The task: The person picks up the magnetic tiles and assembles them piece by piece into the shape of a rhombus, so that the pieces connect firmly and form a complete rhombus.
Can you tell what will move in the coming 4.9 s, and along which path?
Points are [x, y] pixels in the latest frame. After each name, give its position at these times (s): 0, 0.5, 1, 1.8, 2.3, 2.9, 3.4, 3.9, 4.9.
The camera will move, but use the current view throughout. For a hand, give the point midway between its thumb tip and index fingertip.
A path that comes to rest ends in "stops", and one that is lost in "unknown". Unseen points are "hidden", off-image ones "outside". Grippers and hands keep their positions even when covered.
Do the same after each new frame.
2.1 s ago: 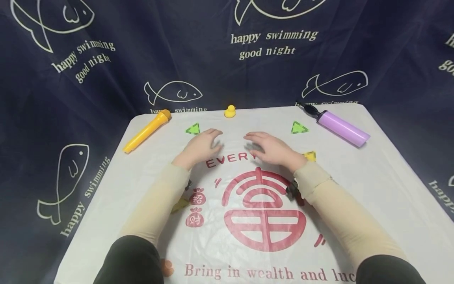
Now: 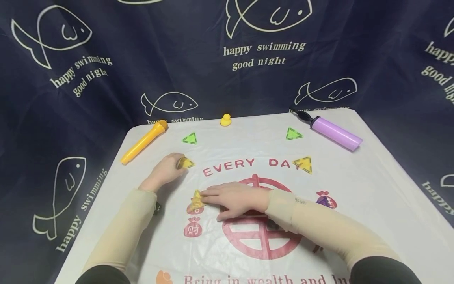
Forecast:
yellow triangular magnetic tile: [185, 163] [185, 163] [186, 162] [195, 161] [209, 162] [220, 159] [228, 159] [234, 159] [236, 160]
yellow triangular magnetic tile: [197, 201] [220, 188] [238, 175] [244, 170] [245, 169] [241, 166] stops
left hand: [188, 162] [187, 162] [190, 162] [199, 160] [212, 160] [223, 157] [231, 156] [235, 157] [237, 160]
right hand: [212, 210] [233, 196] [249, 186] [255, 178] [253, 174] [249, 169] [249, 168] stops

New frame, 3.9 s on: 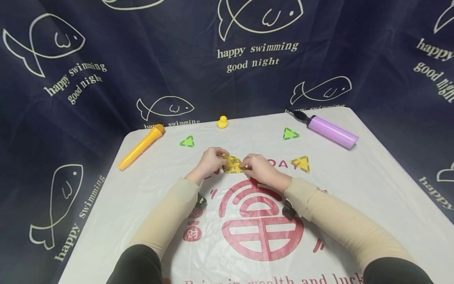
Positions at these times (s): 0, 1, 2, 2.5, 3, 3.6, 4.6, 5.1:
green triangular magnetic tile: [187, 142] [187, 142] [187, 142] [187, 142] [188, 142] [188, 141] [200, 157] [209, 161]
left hand: [232, 159] [234, 162] [233, 160] [197, 149] [188, 143] [191, 144] [203, 160] [210, 162]

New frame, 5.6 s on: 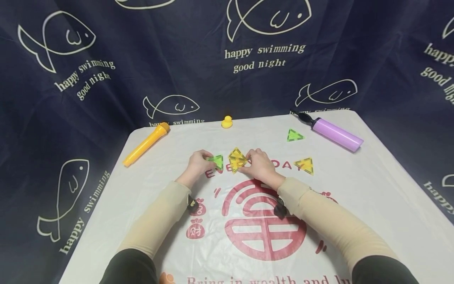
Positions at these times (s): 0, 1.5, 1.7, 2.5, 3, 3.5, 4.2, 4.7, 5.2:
yellow triangular magnetic tile: [236, 155] [237, 155] [237, 155] [237, 159] [237, 159] [231, 159] [210, 160] [205, 160] [206, 160]
yellow triangular magnetic tile: [237, 163] [237, 163] [237, 163] [236, 165] [236, 165] [230, 165] [210, 165] [205, 165] [205, 165]
green triangular magnetic tile: [217, 162] [227, 162] [229, 162] [232, 159] [231, 159] [223, 161] [202, 162] [197, 162] [197, 162]
left hand: [218, 162] [232, 158] [233, 158] [235, 158] [236, 160] [231, 163] [211, 166] [205, 165] [205, 165]
right hand: [247, 165] [247, 166] [247, 166] [247, 166] [249, 166] [257, 168] [282, 167] [300, 166] [297, 169]

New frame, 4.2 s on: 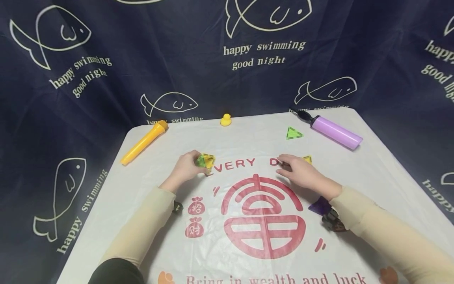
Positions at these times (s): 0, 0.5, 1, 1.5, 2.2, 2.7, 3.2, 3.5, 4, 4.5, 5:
yellow triangular magnetic tile: [306, 161] [300, 164] [298, 162] [271, 161] [257, 161] [257, 162] [262, 162] [262, 162] [259, 163] [255, 165] [254, 166]
purple triangular magnetic tile: [319, 207] [319, 207] [319, 207] [319, 207] [319, 207] [319, 207] [319, 207] [319, 207] [324, 206] [317, 200] [299, 185]
left hand: [210, 164] [204, 163] [204, 163] [204, 164] [196, 169] [222, 178] [257, 173] [263, 172] [261, 175] [257, 178] [255, 180]
right hand: [281, 165] [300, 165] [297, 167] [270, 168] [256, 168] [266, 167] [297, 180] [310, 191] [321, 210] [319, 205] [302, 189]

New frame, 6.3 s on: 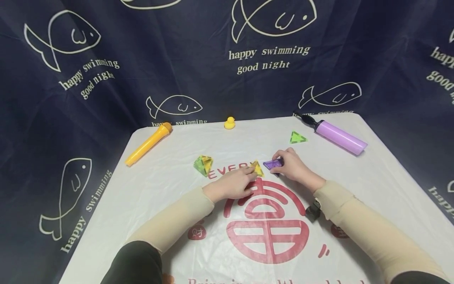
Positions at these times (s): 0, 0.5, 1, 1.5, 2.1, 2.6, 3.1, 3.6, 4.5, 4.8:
yellow triangular magnetic tile: [257, 169] [260, 170] [260, 170] [260, 170] [260, 170] [261, 170] [261, 173] [262, 178] [263, 174] [262, 167]
purple triangular magnetic tile: [272, 165] [269, 165] [267, 164] [265, 164] [265, 164] [265, 165] [263, 165] [262, 168] [263, 164] [261, 157]
left hand: [260, 184] [262, 184] [263, 184] [263, 184] [262, 184] [262, 183] [261, 183] [264, 194] [269, 192] [267, 184]
right hand: [277, 166] [274, 164] [272, 165] [271, 165] [270, 166] [271, 167] [276, 164] [299, 148] [304, 146] [304, 152]

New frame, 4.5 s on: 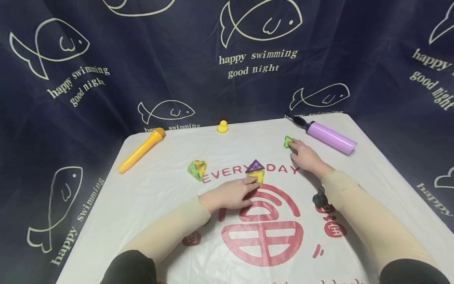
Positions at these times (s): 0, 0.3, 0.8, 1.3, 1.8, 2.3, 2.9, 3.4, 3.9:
yellow triangular magnetic tile: [256, 176] [255, 169] [256, 166] [256, 165] [256, 166] [256, 165] [255, 166] [255, 166] hidden
purple triangular magnetic tile: [255, 166] [253, 160] [254, 156] [254, 157] [254, 157] [254, 156] [253, 157] [254, 157] hidden
green triangular magnetic tile: [289, 143] [289, 148] [287, 161] [285, 166] [287, 166] [281, 165] [274, 166] [268, 166] [265, 165]
left hand: [262, 194] [260, 186] stops
right hand: [295, 147] [296, 153] [295, 166] [294, 171] [291, 168] [283, 168] [276, 169] [277, 166] [272, 162]

